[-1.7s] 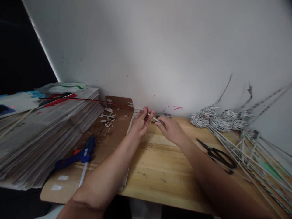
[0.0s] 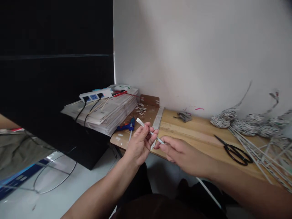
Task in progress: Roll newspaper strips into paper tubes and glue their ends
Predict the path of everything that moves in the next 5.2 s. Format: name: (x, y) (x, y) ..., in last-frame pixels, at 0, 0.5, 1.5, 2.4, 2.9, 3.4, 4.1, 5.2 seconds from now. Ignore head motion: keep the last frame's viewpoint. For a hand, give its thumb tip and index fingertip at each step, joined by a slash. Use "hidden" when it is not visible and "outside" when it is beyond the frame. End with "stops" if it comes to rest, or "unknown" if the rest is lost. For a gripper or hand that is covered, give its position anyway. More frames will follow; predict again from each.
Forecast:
rolled newspaper tube: (167, 147) (147, 154) (141, 156) (141, 157) (145, 167) (141, 167) (137, 168) (128, 174)
blue hot glue gun: (130, 126) (130, 126) (130, 126) (130, 126) (130, 126) (130, 126) (130, 126) (132, 115)
left hand: (148, 124)/(148, 124) (138, 145)/(139, 145) (131, 145)/(133, 145) (131, 144)/(133, 144) (131, 149)/(132, 144) (128, 149)/(130, 145) (123, 151)/(121, 152) (114, 153)/(114, 152)
right hand: (160, 142)/(159, 149) (147, 160)/(148, 163) (138, 158)/(138, 160) (138, 154)/(138, 164) (136, 155)/(138, 165) (132, 149)/(134, 149) (126, 145)/(127, 147) (129, 116)/(132, 119)

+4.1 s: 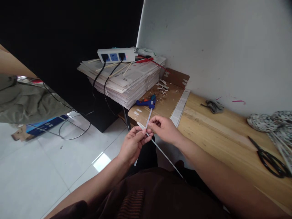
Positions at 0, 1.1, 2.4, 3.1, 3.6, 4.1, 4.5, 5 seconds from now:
rolled newspaper tube: (161, 150) (154, 155) (163, 148) (160, 148) (159, 149) (159, 151) stops
blue hot glue gun: (151, 103) (157, 91) (186, 118) (183, 119) (182, 123) (186, 123) stops
left hand: (147, 130)/(143, 130) (139, 130)/(137, 128) (151, 119)/(152, 117) (149, 119)/(150, 117) (151, 121)/(149, 119) (151, 123)/(148, 121) stops
right hand: (149, 124)/(149, 126) (157, 92)/(158, 96) (184, 131)/(181, 132) (179, 132)/(174, 130) (182, 134)/(174, 135) (182, 137)/(180, 143) (181, 135)/(177, 139) (181, 136)/(183, 145)

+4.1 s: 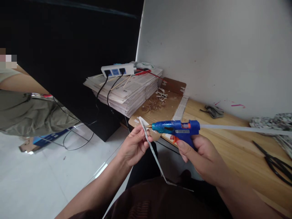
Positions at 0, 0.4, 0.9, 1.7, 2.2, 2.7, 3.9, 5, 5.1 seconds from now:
rolled newspaper tube: (156, 159) (156, 160) (156, 161) (155, 162) (154, 161) (151, 161) (159, 153) (220, 172) (221, 173)
blue hot glue gun: (181, 130) (180, 129) (181, 129) (179, 129) (177, 130) (162, 112) (156, 111) stops
left hand: (149, 131)/(146, 129) (149, 132)/(146, 129) (147, 133)/(145, 130) (147, 133)/(144, 131) (146, 133)/(145, 129) (139, 135)/(139, 133) (145, 129)/(145, 128) (201, 142)/(197, 138) (201, 144)/(198, 139)
right hand: (178, 143)/(177, 150) (177, 141)/(174, 146) (177, 143)/(180, 152) (175, 141)/(170, 139) (175, 142)/(178, 151) (158, 116)/(158, 119) (154, 125)/(149, 128) (205, 157)/(204, 164) (206, 158)/(204, 165)

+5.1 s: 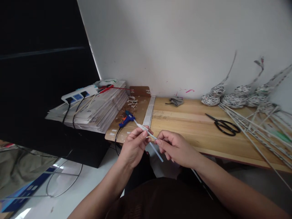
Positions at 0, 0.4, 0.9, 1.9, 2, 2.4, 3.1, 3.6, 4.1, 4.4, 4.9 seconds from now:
rolled newspaper tube: (167, 147) (167, 147) (166, 147) (164, 148) (163, 148) (171, 158) (170, 157) (166, 154) (178, 158) (184, 157) (194, 160)
left hand: (148, 132)/(147, 129) (150, 133)/(148, 132) (149, 134)/(148, 133) (149, 136)/(147, 127) (149, 136)/(147, 129) (149, 139)/(146, 133) (149, 139)/(148, 141) (149, 139)/(147, 141) (133, 127)/(133, 123) (123, 122)/(124, 117) (130, 123)/(131, 121)
right hand: (157, 141)/(159, 146) (157, 142)/(157, 145) (157, 139)/(156, 145) (154, 143)/(156, 148) (154, 143)/(156, 149) (154, 143)/(153, 154) (154, 145)/(155, 157) (153, 148)/(152, 156) (163, 145)/(163, 156) (170, 141)/(169, 149) (179, 137)/(175, 144)

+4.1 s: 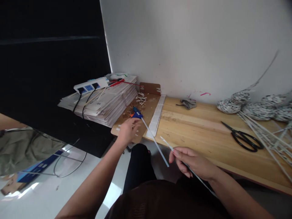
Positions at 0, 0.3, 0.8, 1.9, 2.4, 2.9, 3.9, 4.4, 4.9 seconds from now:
rolled newspaper tube: (188, 167) (194, 168) (207, 174) (198, 176) (190, 161) (196, 160) outside outside hidden
left hand: (141, 126)/(141, 121) (130, 119)/(131, 114) (138, 121)/(139, 119) (185, 159)/(181, 152) (185, 150)/(181, 145) (184, 138)/(180, 136) unknown
right hand: (172, 150)/(171, 161) (180, 147)/(177, 156) (192, 144)/(186, 151) (187, 161)/(185, 179) (189, 157)/(182, 172) (195, 158)/(188, 171) outside (271, 136)/(266, 139) (234, 135)/(232, 137)

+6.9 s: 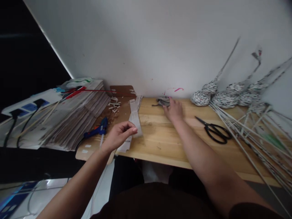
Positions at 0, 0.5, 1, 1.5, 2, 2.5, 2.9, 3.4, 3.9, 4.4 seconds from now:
white newspaper strip: (135, 119) (138, 134) (138, 134) (137, 123) (140, 122) (149, 134) (151, 137) (150, 134) (142, 119) (143, 111)
newspaper strip with green print: hidden hidden hidden hidden hidden hidden (157, 135) (156, 129) (156, 130) (156, 132)
left hand: (136, 130)/(135, 132) (163, 104)/(164, 100) (156, 106)/(154, 98) (148, 147)/(145, 135) (147, 139)/(149, 137) (152, 142)/(153, 142) (149, 121)/(146, 119) (146, 118)/(145, 117) (138, 110)/(139, 110) (135, 113)/(139, 100)
right hand: (164, 106)/(168, 98) (167, 106)/(166, 107) (168, 104)/(168, 107) (160, 106)/(158, 106) (146, 114)/(146, 121) (146, 117)/(145, 119) (143, 116)/(145, 118) (145, 113)/(147, 113) (148, 110)/(148, 116) (145, 116)/(145, 118)

